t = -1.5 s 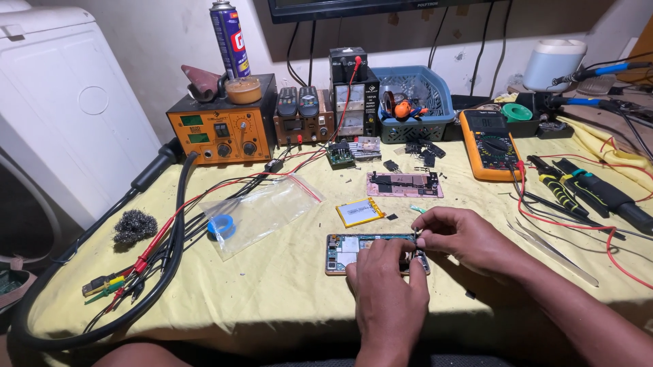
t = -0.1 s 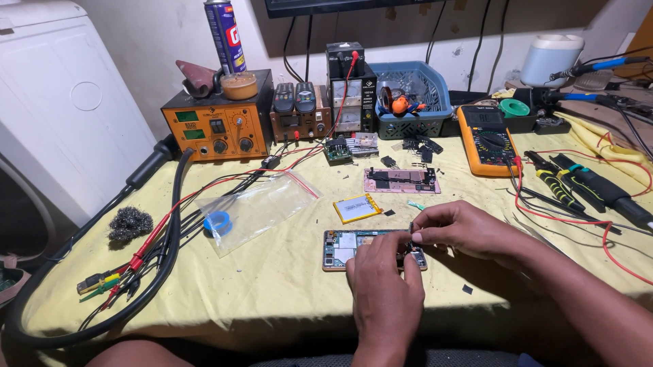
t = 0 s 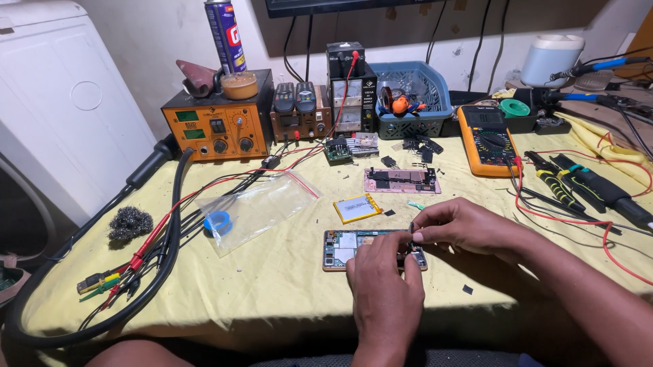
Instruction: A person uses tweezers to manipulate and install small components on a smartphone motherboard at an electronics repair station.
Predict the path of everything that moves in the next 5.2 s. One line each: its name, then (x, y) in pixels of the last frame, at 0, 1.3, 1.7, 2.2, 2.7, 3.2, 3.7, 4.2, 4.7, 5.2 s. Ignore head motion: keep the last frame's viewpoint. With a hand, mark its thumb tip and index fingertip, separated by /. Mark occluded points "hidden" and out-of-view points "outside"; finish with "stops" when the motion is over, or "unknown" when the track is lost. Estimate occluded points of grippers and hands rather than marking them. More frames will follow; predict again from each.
small dark phone component: (412, 233) (417, 237) (416, 239) (418, 250) (408, 241) (404, 239) (410, 239) stops
left hand: (410, 257)/(412, 241) (413, 256)/(406, 254) (408, 258)/(407, 255) (412, 259)/(411, 252) (412, 259)/(411, 257) (417, 261)/(413, 255) (417, 262)/(414, 258) (417, 263)/(416, 260) (421, 264)/(424, 263) (420, 265)/(423, 262)
right hand: (413, 239)/(411, 242) (419, 236)/(416, 231) (417, 240)/(411, 228) (424, 252)/(415, 241) (414, 242)/(410, 242) (405, 236)/(405, 239) (428, 233)/(421, 233) (420, 238)/(414, 235) stops

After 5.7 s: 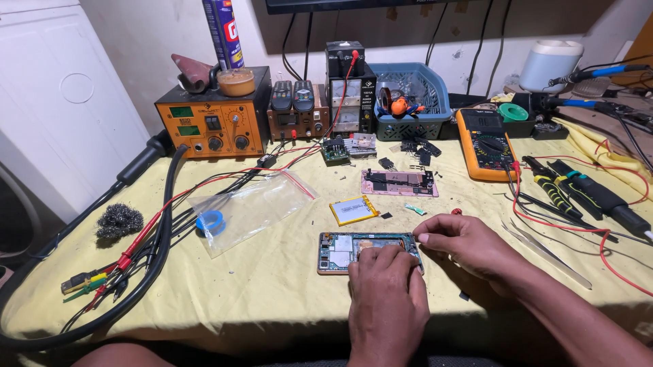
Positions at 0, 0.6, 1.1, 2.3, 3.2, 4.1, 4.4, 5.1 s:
left hand: (415, 270)/(418, 270) (420, 268)/(418, 267) (415, 263)/(415, 264) (416, 260)/(408, 251) (413, 259)/(407, 244) (416, 257)/(405, 247) (415, 257)/(405, 247) (408, 255)/(403, 248)
right hand: (419, 240)/(414, 239) (412, 240)/(418, 241) (416, 246)/(417, 240) (415, 245)/(414, 246) (413, 242)/(413, 243) (414, 245)/(417, 250) (411, 240)/(422, 250) (413, 241)/(420, 244)

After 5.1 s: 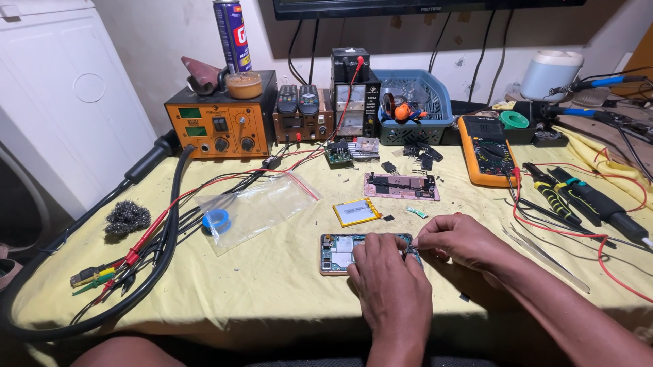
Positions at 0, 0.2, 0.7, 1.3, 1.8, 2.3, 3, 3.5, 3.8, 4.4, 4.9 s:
left hand: (411, 256)/(406, 249) (406, 256)/(405, 248) (407, 253)/(402, 243) (408, 256)/(402, 241) (413, 259)/(408, 247) (424, 272)/(413, 267) (427, 280)/(415, 270) stops

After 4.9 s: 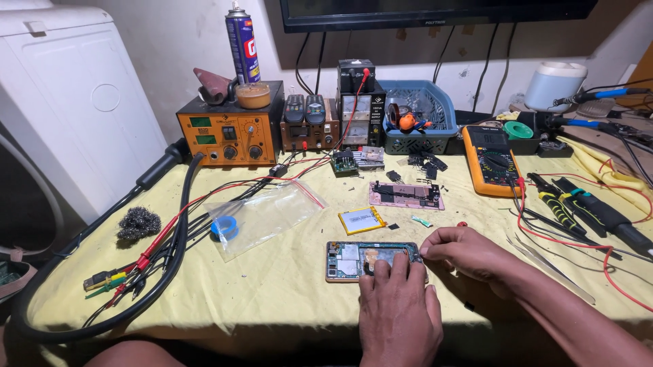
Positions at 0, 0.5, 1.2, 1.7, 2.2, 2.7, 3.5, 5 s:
left hand: (433, 288)/(420, 277) (430, 289)/(421, 277) (431, 288)/(421, 278) (431, 290)/(421, 279) (352, 283)/(340, 257) (357, 281)/(350, 271) (381, 307)/(374, 299) (413, 267)/(417, 263)

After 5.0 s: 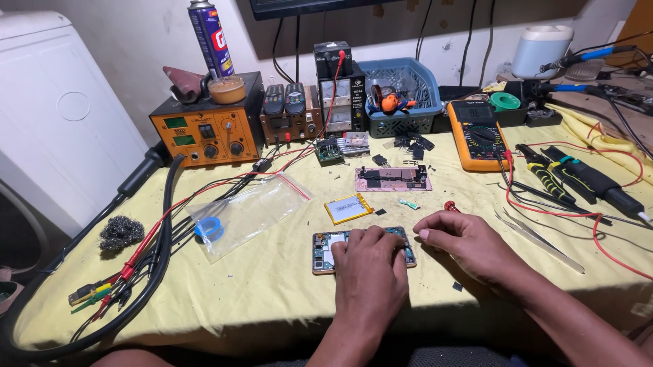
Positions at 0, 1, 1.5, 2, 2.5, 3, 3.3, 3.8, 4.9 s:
right hand: (418, 235)/(413, 234) (422, 257)/(415, 251) (422, 259)/(412, 254) (423, 264)/(412, 257) (423, 263)/(410, 257) (428, 263)/(410, 254) (431, 263)/(411, 254) (429, 266)/(410, 256) (432, 258)/(417, 255)

